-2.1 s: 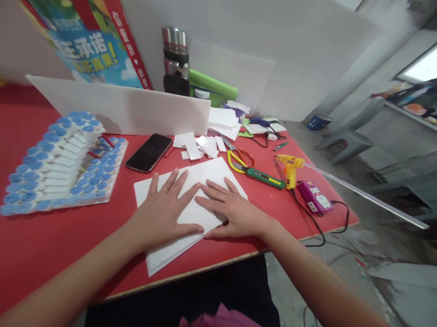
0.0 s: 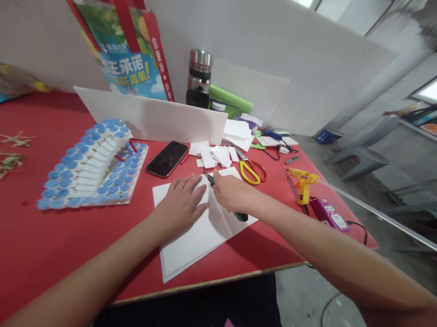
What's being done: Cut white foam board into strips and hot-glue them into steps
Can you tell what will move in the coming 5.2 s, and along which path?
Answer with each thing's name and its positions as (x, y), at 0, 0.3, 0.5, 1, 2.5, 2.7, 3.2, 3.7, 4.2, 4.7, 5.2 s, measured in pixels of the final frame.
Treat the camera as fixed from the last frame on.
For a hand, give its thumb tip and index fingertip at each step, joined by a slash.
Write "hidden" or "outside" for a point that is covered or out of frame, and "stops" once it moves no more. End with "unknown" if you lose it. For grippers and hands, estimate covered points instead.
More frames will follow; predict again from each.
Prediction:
green utility knife: (229, 202) (231, 205) (232, 208) (236, 215) (249, 255) (250, 257) (286, 251) (277, 200) (288, 212) stops
white foam board offcut: hidden hidden hidden hidden hidden hidden (239, 202) (239, 202) (253, 191) (281, 134) (273, 130)
left hand: (207, 203)/(208, 191) (207, 202)/(209, 190) (207, 202)/(209, 191) (209, 203)/(207, 190) (208, 201)/(206, 188) (208, 201)/(206, 188) (205, 200)/(203, 186) (203, 201)/(203, 186) (201, 201)/(202, 186) (201, 202)/(203, 186) (198, 196)/(195, 181)

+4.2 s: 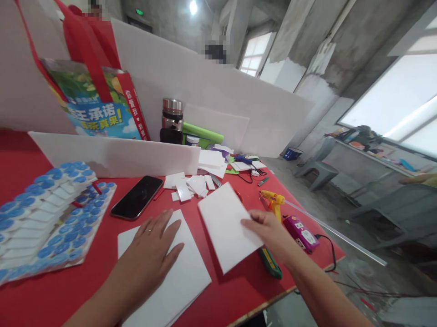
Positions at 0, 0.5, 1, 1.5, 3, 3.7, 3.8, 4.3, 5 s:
glossy white foam board panel: (167, 272) (167, 272) (167, 272) (174, 280) (209, 243) (196, 222) (199, 222) (261, 175) (198, 199)
white foam board panel: hidden hidden hidden hidden hidden hidden (158, 208) (197, 209) (163, 200)
white foam board offcut: (229, 225) (251, 163) (243, 163) stops
left hand: (179, 243)/(181, 224) (179, 244)/(181, 224) (175, 238)/(172, 220) (172, 232)/(168, 214) (164, 206)/(168, 200) (176, 216)/(176, 202) (174, 212)/(180, 204) (173, 212)/(184, 208) (175, 215)/(178, 206)
right hand: (240, 218)/(245, 226) (244, 160)/(244, 162) (227, 187)/(228, 183) (189, 256)/(189, 248) (229, 205)/(225, 194) (217, 231)/(223, 212) (220, 226)/(223, 210) (272, 199)/(277, 189) (209, 242)/(197, 226)

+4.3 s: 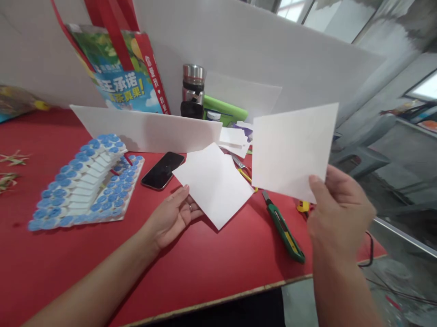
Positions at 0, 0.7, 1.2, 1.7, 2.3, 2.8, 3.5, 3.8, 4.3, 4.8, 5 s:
glossy white foam board panel: (292, 152) (216, 175) (220, 189) (216, 193) (218, 194) (217, 194) (210, 259) (215, 244) (226, 240) (215, 224) (219, 208)
white foam board panel: (215, 184) (183, 173) (220, 167) (216, 175) (218, 177) (217, 170) (217, 204) (217, 219) (218, 255) hidden hidden
left hand: (192, 186)/(202, 182) (194, 188)/(197, 180) (191, 189)/(187, 171) (198, 196)/(193, 179) (200, 198)/(196, 186) (201, 198)/(197, 183) (197, 229)/(211, 202) (186, 191)/(199, 184) (183, 181)/(191, 175) (188, 183)/(190, 173) (201, 196)/(206, 178)
right hand: (303, 179)/(311, 168) (227, 216)/(216, 200) (238, 195)/(243, 181) (238, 210)/(244, 187) (273, 180)/(256, 174) (262, 175)/(255, 189) (227, 231)/(222, 235) (235, 214)/(234, 221) (235, 214)/(234, 217) (233, 204)/(234, 208) (236, 198)/(236, 202)

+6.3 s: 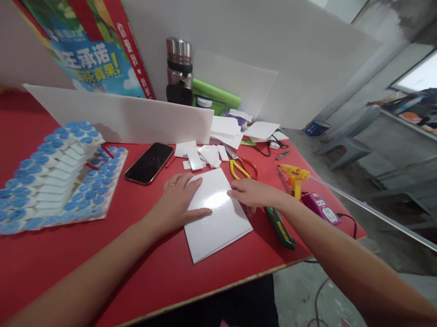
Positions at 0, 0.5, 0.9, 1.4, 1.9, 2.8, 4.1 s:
green utility knife: (279, 226) (279, 226) (279, 226) (279, 226) (279, 226) (275, 211) (229, 179)
left hand: (210, 209)/(202, 182) (210, 208)/(201, 181) (209, 209)/(202, 182) (212, 196)/(207, 181) (211, 194)/(208, 182) (224, 197)/(213, 182) (221, 194)/(220, 179)
right hand: (227, 196)/(239, 198) (230, 221)/(230, 202) (226, 245)/(223, 210) (226, 246)/(224, 210) (224, 243)/(223, 209) (276, 217)/(271, 205) (233, 184)/(229, 176)

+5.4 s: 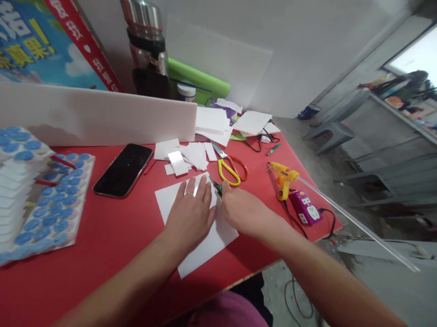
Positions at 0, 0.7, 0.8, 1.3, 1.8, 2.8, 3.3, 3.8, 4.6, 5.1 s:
green utility knife: (218, 189) (229, 208) (231, 211) (243, 231) (253, 249) (271, 277) (266, 204) (265, 198) stops
glossy white foam board panel: (198, 225) (198, 225) (198, 225) (198, 225) (198, 225) (198, 225) (198, 225) (198, 225) (198, 225) (197, 212)
thin white foam strip: hidden hidden hidden hidden hidden (230, 203) (230, 203) (222, 194) hidden hidden
left hand: (212, 204)/(210, 183) (216, 205)/(210, 183) (216, 205)/(210, 183) (216, 205)/(211, 183) (216, 205)/(209, 182) (217, 205)/(210, 184) (214, 205)/(209, 184) (213, 205)/(209, 184) (156, 213)/(146, 199) (173, 204)/(166, 197)
right hand: (229, 203)/(224, 194) (238, 215)/(233, 209) (239, 217)/(234, 212) (255, 244)/(243, 226) (266, 265)/(250, 229) (281, 293)/(262, 250) (256, 205)/(263, 187) (237, 203)/(237, 206) (234, 213)/(227, 210) (227, 207)/(215, 203)

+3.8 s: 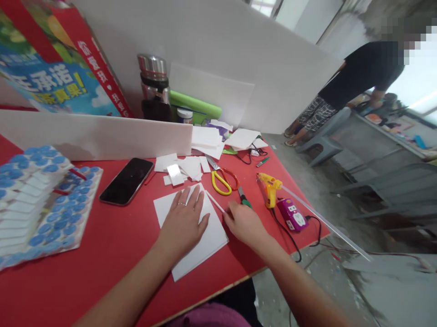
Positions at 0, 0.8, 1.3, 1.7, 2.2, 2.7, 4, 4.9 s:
glossy white foam board panel: (191, 231) (191, 231) (192, 217) (113, 236) (150, 250) (157, 264) stops
white foam board panel: hidden hidden (216, 252) (222, 202) (211, 209) (193, 213) (188, 203) (197, 235)
left hand: (206, 213)/(204, 193) (156, 216)/(148, 206) (171, 209)/(165, 204) (94, 214)/(84, 205) (141, 219)/(139, 207) (161, 205)/(160, 202) (160, 196)/(168, 190) (159, 226)/(152, 210)
right hand: (229, 211)/(229, 214) (225, 219)/(219, 217) (216, 210)/(207, 208) (234, 202)/(232, 194) (226, 194)/(219, 182) (202, 169)/(199, 156) (216, 210)/(214, 208) (234, 211)/(235, 208)

